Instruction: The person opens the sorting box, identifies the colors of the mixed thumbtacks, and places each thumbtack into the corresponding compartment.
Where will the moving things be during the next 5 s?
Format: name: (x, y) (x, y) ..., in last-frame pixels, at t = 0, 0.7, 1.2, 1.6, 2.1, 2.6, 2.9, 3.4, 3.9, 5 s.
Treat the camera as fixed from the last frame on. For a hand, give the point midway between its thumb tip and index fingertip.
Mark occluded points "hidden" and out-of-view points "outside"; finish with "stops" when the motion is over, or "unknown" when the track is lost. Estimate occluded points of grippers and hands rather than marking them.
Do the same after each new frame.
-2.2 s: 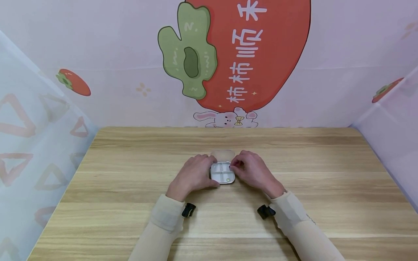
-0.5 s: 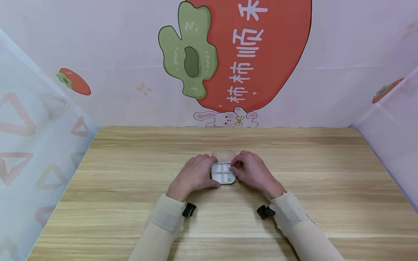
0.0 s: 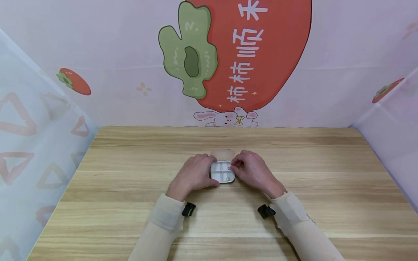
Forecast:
right hand: (229, 169) (231, 166) (242, 160) (247, 159) (251, 161) (254, 164) (254, 166) (253, 167) (254, 166) (250, 163)

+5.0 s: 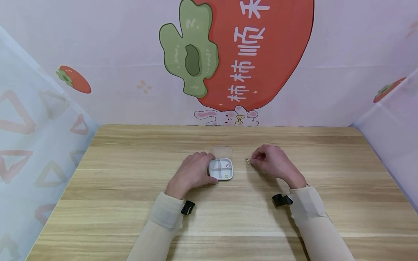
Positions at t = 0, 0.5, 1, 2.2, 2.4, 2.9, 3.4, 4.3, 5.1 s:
purple thumbtack: (251, 161) (249, 159) (247, 159) (238, 163) (238, 163) (235, 165) (233, 166) (226, 173) (224, 175)
left hand: (212, 172) (212, 172) (212, 172) (214, 173) (214, 173) (216, 173) (217, 174) (219, 175) (220, 176)
right hand: (250, 163) (247, 162) (246, 161) (238, 165) (237, 166) (234, 168) (232, 169) (225, 175) (222, 178)

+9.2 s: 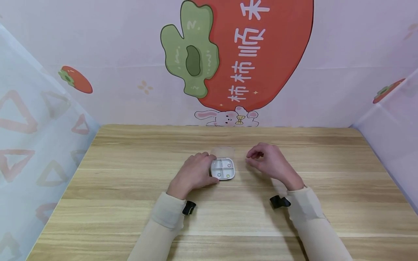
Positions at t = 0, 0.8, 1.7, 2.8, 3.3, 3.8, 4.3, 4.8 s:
right hand: (244, 161) (254, 160) (252, 162) (251, 167) (252, 167) (251, 167) (251, 165) (247, 164)

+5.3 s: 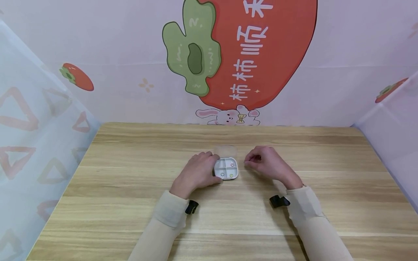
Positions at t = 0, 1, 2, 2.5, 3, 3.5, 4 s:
pinkish purple thumbtack: (245, 162) (240, 165) (237, 167) stops
right hand: (244, 165) (237, 167) stops

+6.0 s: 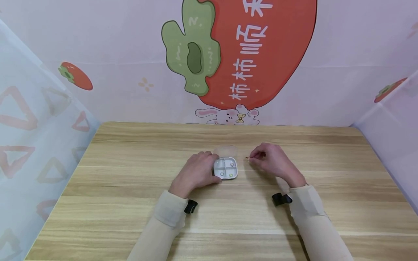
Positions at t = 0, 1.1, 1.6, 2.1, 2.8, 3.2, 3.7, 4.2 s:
right hand: (248, 161) (258, 161) (260, 159) (258, 160) (253, 162) stops

